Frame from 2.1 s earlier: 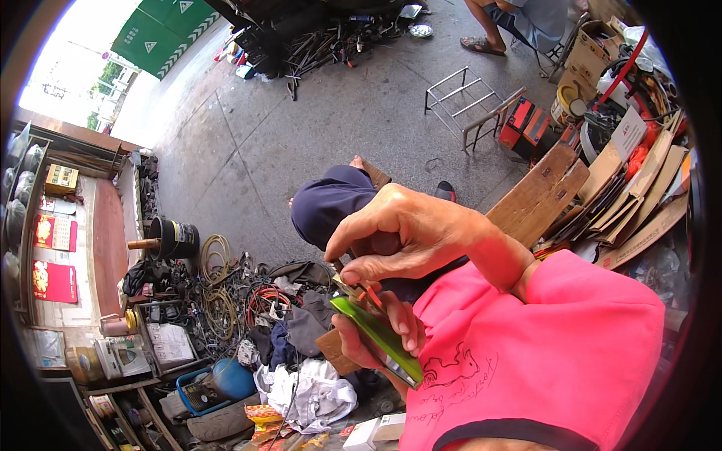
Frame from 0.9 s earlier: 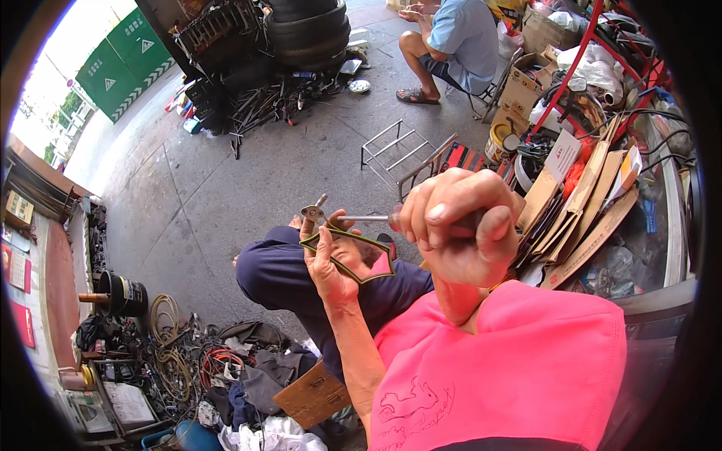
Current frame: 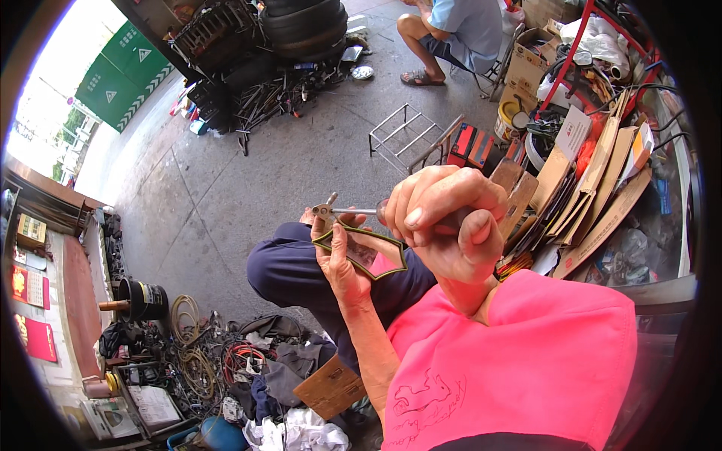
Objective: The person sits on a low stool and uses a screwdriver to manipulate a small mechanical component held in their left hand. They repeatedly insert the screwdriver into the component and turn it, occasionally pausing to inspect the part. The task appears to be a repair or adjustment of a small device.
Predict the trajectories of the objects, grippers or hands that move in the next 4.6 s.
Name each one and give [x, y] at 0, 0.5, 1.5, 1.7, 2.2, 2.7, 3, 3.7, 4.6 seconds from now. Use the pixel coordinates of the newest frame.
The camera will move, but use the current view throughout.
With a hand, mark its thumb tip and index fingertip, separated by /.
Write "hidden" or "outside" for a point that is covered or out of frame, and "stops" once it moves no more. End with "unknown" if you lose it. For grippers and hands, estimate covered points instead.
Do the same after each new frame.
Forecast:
green-framed side mirror with metal bracket: [362, 250] [353, 247] [368, 250] [371, 248] [381, 242] [380, 239] [377, 241] stops
red-handled screwdriver: [386, 212] [364, 229] [390, 222] [388, 226] [419, 206] [415, 205] [431, 214] [422, 205] [420, 209]
left hand: [334, 227]/[323, 210] [329, 225]/[318, 214] [341, 223]/[327, 217] [344, 220]/[330, 214] [358, 214]/[337, 209] [357, 216]/[338, 214] [361, 219]/[330, 213] [356, 221]/[331, 207] [338, 225]/[330, 215]
right hand: [496, 233]/[413, 214] [395, 247]/[392, 257] [480, 187]/[452, 229] [464, 200]/[439, 230] [445, 204]/[451, 191] [441, 205]/[449, 196] [461, 224]/[461, 208] [439, 219]/[453, 212] [436, 218]/[435, 188]

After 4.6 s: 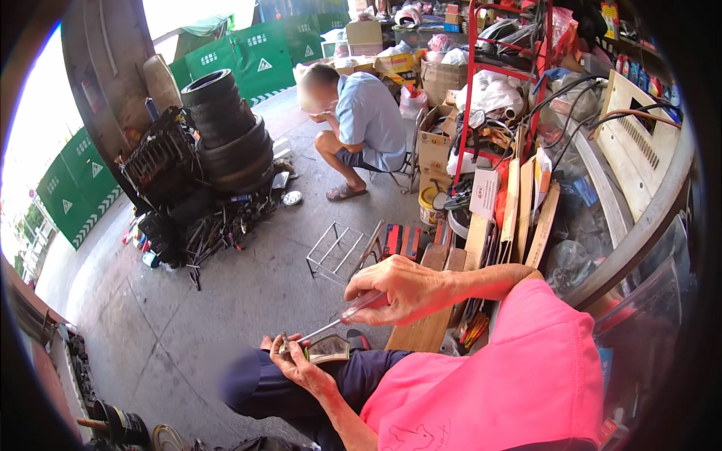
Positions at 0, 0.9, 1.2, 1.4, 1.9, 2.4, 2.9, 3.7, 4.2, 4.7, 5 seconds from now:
green-framed side mirror with metal bracket: [323, 350] [328, 349] [328, 349] [329, 348] [331, 348] [333, 350] [333, 350] [339, 355] stops
red-handled screwdriver: [344, 317] [332, 313] [335, 317] [331, 315] [332, 310] [337, 303] [336, 302] [331, 315] [332, 314] [335, 309] [336, 307]
left hand: [289, 344]/[281, 336] [301, 346]/[280, 328] [302, 345]/[281, 328] [305, 345]/[281, 329] [307, 347]/[282, 329] [311, 349]/[288, 327] [311, 346]/[287, 326] [299, 349]/[286, 328] stops
right hand: [358, 320]/[353, 297] [354, 307]/[341, 268] [351, 313]/[348, 279] [349, 306]/[339, 272] [344, 303]/[341, 257] [346, 288]/[346, 249] [345, 290]/[342, 249] [349, 294]/[349, 262] [348, 293]/[350, 264] [351, 281]/[355, 259] [351, 279]/[356, 257]

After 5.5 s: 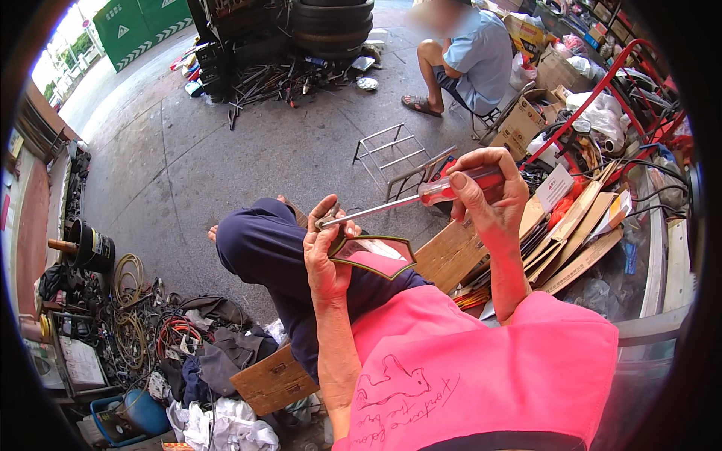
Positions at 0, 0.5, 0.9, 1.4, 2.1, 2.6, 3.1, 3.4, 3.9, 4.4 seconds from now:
green-framed side mirror with metal bracket: [370, 254] [368, 250] [370, 252] [370, 252] [350, 257] [367, 265] [365, 256] [344, 273] [348, 330] [307, 300]
red-handled screwdriver: [419, 196] [411, 219] [409, 211] [404, 210] hidden hidden [367, 220] [374, 279] [313, 283] [288, 283]
left hand: [334, 226]/[331, 198] [343, 223]/[335, 199] [348, 222]/[338, 198] [351, 223]/[336, 200] [322, 232]/[325, 211] [332, 223]/[339, 206] [337, 221]/[336, 203] [340, 248]/[335, 226] [297, 289]/[303, 276] [279, 300]/[258, 282]
right hand: [455, 176]/[465, 165] [436, 240]/[454, 199] [433, 228]/[450, 182] [419, 223]/[441, 175] [384, 233]/[396, 250] [369, 251]/[396, 249] [403, 176]/[398, 220] [406, 360]/[425, 335] [277, 304]/[288, 309] [291, 273]/[299, 265]

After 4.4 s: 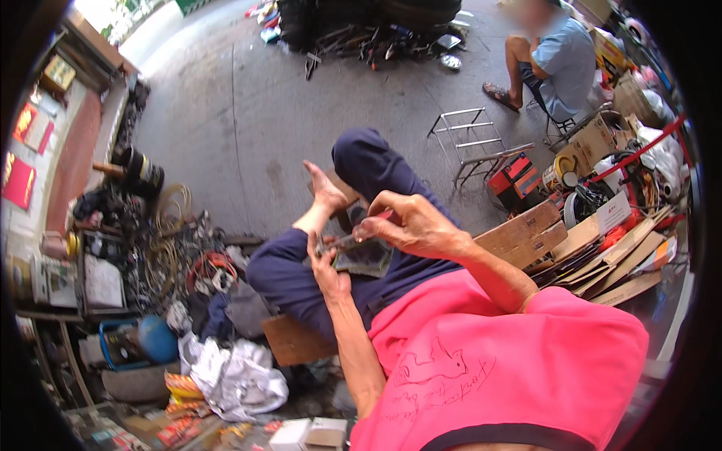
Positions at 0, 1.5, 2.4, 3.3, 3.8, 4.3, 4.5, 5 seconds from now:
green-framed side mirror with metal bracket: [361, 258] [341, 242] [351, 246] [346, 254] [350, 258] stops
red-handled screwdriver: [359, 235] [385, 271] [374, 265] [382, 258] [375, 265] [377, 267] [370, 277] [365, 275]
left hand: [333, 252]/[315, 231] [311, 253]/[305, 250] [325, 250]/[317, 246] [334, 253]/[324, 243] [291, 260]/[315, 251] stops
right hand: [366, 224]/[373, 219] [414, 288]/[413, 270] [400, 279]/[393, 258] [406, 270]/[404, 252] [395, 278]/[390, 258] [397, 282]/[392, 260] [394, 291]/[389, 269] [385, 290]/[380, 266]

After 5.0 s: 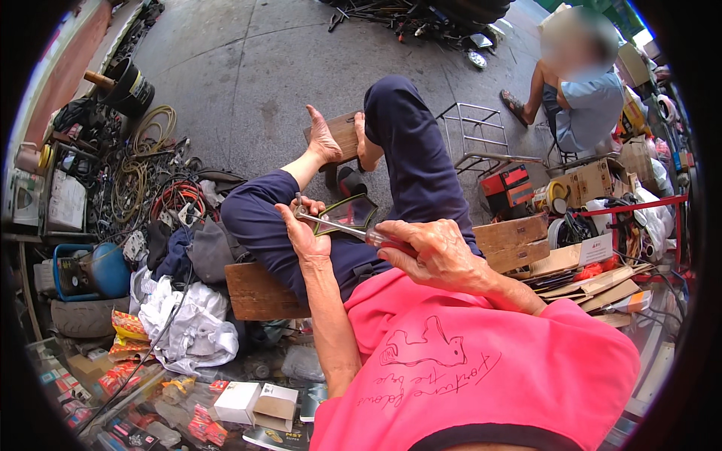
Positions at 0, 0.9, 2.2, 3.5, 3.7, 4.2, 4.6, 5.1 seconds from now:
green-framed side mirror with metal bracket: [342, 216] [343, 215] [333, 213] [322, 276] [319, 282] [323, 289] [323, 289] [313, 292]
red-handled screwdriver: [365, 235] [367, 238] [369, 241] [389, 287] [411, 271] [383, 280] stops
left hand: [274, 204]/[302, 204] [271, 207]/[299, 202] [271, 206]/[305, 203] [228, 274]/[272, 262] [227, 277]/[268, 264] [227, 272]/[267, 263] [226, 271]/[269, 265] [233, 269]/[277, 276]
right hand: [384, 256]/[384, 229] [386, 261]/[385, 234] [401, 264]/[382, 244] [449, 303]/[423, 268] [461, 294]/[439, 256] [429, 298]/[412, 268] [428, 297]/[405, 270] [439, 288]/[409, 272]

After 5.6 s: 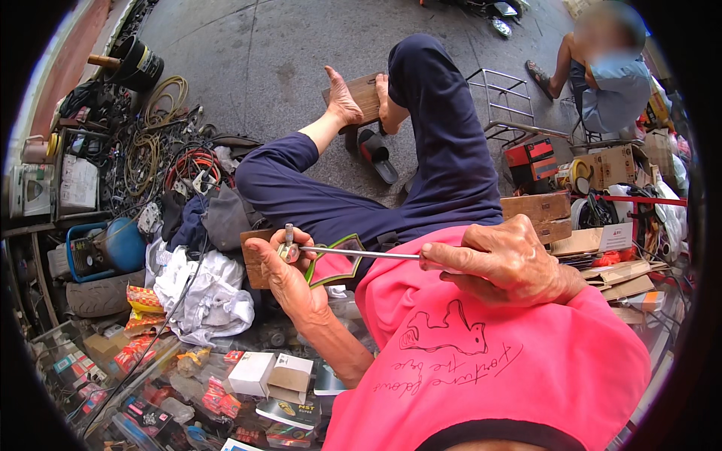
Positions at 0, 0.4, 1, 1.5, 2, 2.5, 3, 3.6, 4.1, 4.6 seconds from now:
green-framed side mirror with metal bracket: [332, 262] [336, 247] [336, 256] [334, 261] [336, 259] [336, 256] [337, 256] [330, 260] [334, 259] [335, 258]
red-handled screwdriver: [404, 256] [398, 232] [404, 238] [403, 243] [397, 243] stops
left hand: [246, 239]/[294, 242] [262, 227]/[303, 214] [264, 228]/[307, 214] [260, 231]/[305, 218] [265, 229]/[306, 219] [271, 230]/[308, 213] [272, 229]/[308, 213] [256, 238]/[302, 225] [256, 233]/[300, 223] [258, 231]/[303, 219]
right hand: [462, 270]/[432, 247] [449, 252]/[427, 225] [451, 258]/[434, 225] [447, 263]/[430, 229] [440, 261]/[421, 231] [439, 264]/[422, 233] [439, 264]/[424, 232] [445, 264]/[431, 235] [442, 263]/[429, 232] [439, 265]/[427, 234]

